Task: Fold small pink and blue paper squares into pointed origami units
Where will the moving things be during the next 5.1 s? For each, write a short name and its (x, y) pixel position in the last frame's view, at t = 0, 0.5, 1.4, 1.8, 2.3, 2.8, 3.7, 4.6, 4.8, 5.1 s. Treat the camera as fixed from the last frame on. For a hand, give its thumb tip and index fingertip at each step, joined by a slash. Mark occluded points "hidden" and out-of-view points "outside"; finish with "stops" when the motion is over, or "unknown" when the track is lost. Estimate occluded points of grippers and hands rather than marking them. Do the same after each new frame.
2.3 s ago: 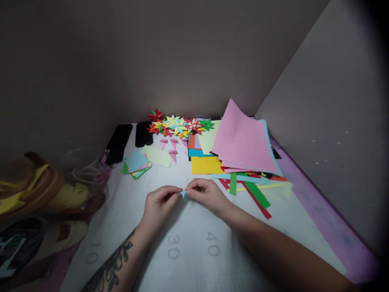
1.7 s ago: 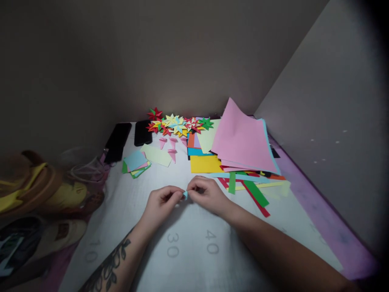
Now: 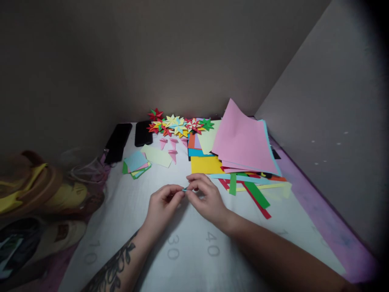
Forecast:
light blue folded origami unit: (185, 191) (184, 193) (182, 192) (180, 192) (178, 194) (181, 201) (183, 161) (180, 150) (182, 152) (182, 152)
left hand: (183, 192)/(183, 192) (181, 192)/(181, 197) (187, 198)/(181, 186) (175, 187)/(174, 191) (184, 198)/(178, 188) (178, 190)/(172, 182) (173, 198)/(172, 185) (139, 170)/(141, 167) (139, 168)/(139, 172) (138, 170)/(144, 165)
right hand: (190, 191)/(189, 193) (189, 192)/(189, 197) (189, 189)/(191, 186) (187, 191)/(189, 187) (187, 193)/(187, 196) (188, 196)/(190, 200) (187, 157)/(186, 162) (191, 166)/(181, 158) (188, 176)/(178, 170) (184, 199)/(175, 200)

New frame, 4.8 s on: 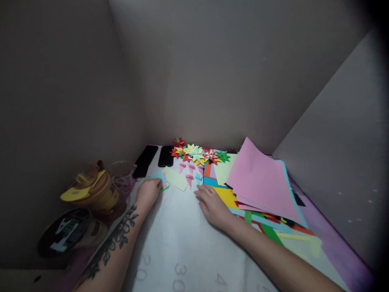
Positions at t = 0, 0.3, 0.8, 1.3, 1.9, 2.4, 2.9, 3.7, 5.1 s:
light blue paper square: (158, 176) (158, 177) (148, 181) (191, 205) (195, 207) (197, 209) (199, 211) (198, 209) (196, 207)
left hand: (161, 185)/(159, 188) (160, 186)/(164, 183) (160, 185)/(162, 179) (192, 200)/(188, 200) (190, 203)/(191, 201) (194, 209)/(192, 214) (195, 211)/(192, 217) (194, 212)/(192, 215) (195, 213)/(190, 203)
right hand: (203, 201)/(194, 194) (198, 224)/(189, 222) (201, 220)/(191, 215) (205, 211)/(198, 210) (203, 205)/(207, 209) (203, 206)/(207, 209) (203, 204)/(208, 208) (204, 204)/(209, 203) (199, 210)/(202, 214)

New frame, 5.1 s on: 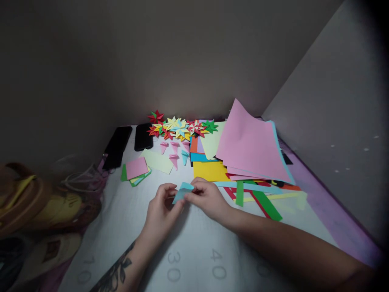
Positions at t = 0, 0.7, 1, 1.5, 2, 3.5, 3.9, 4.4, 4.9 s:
left hand: (182, 200)/(175, 189) (183, 200)/(177, 188) (181, 198)/(174, 184) (182, 198)/(172, 182) (178, 197)/(171, 186) (173, 197)/(171, 185) (173, 211)/(181, 206) (175, 216)/(183, 211) (175, 217)/(184, 208)
right hand: (186, 195)/(191, 199) (185, 195)/(190, 199) (188, 187)/(194, 192) (189, 185)/(192, 190) (196, 176)/(198, 181) (190, 200)/(185, 207) (189, 199)/(188, 204) (186, 192)/(186, 197) (186, 192)/(186, 196)

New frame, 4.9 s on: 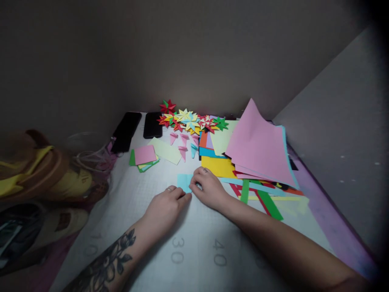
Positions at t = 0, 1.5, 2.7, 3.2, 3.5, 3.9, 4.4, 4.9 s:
light blue paper square: (184, 182) (186, 183) (188, 183) (189, 183) (188, 182) (187, 185) (196, 193) (189, 176)
left hand: (181, 205)/(190, 198) (177, 194)/(182, 194) (183, 188)/(183, 192) (183, 187)/(182, 190) (180, 186)/(180, 186) (179, 186)/(179, 186) (178, 179)/(180, 179) (181, 184)/(182, 181)
right hand: (192, 183)/(192, 187) (198, 193)/(187, 195) (197, 197)/(188, 199) (196, 200)/(188, 199) (197, 199)/(181, 194) (203, 194)/(195, 200) (202, 187)/(199, 188) (192, 201)/(189, 186)

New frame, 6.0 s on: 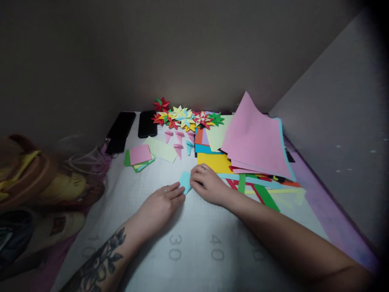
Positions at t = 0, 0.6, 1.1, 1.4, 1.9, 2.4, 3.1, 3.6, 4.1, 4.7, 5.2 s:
left hand: (177, 203)/(187, 200) (175, 204)/(189, 197) (174, 204)/(187, 196) (173, 211)/(186, 196) (175, 208)/(186, 195) (173, 200)/(186, 187) (176, 196)/(185, 191) (181, 187)/(183, 192) (181, 185)/(181, 188) stops
right hand: (191, 182)/(191, 187) (192, 180)/(192, 184) (191, 179)/(191, 183) (196, 176)/(198, 173) (198, 187)/(192, 187) (199, 190)/(189, 190) (196, 192)/(184, 191) (195, 198)/(191, 201) stops

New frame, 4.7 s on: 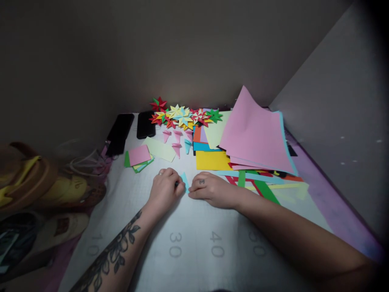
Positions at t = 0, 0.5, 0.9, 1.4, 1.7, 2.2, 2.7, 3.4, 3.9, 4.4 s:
light blue paper square: (185, 182) (185, 181) (185, 181) (185, 181) (185, 183) (181, 179) (184, 185) (176, 179) (180, 187) (178, 186)
left hand: (181, 182)/(180, 186) (181, 182)/(180, 185) (180, 182)/(180, 185) (180, 182)/(180, 185) (181, 181)/(180, 182) (172, 176)/(171, 176) (178, 186)/(179, 181) (179, 181)/(169, 175) (172, 188)/(177, 189) (171, 187)/(175, 188)
right hand: (196, 194)/(190, 199) (195, 194)/(190, 199) (198, 193)/(192, 200) (200, 195)/(190, 200) (198, 196)/(188, 199) (179, 203)/(172, 185) (197, 174)/(191, 168) (187, 180)/(187, 175) (189, 183)/(186, 179) (189, 187)/(188, 190)

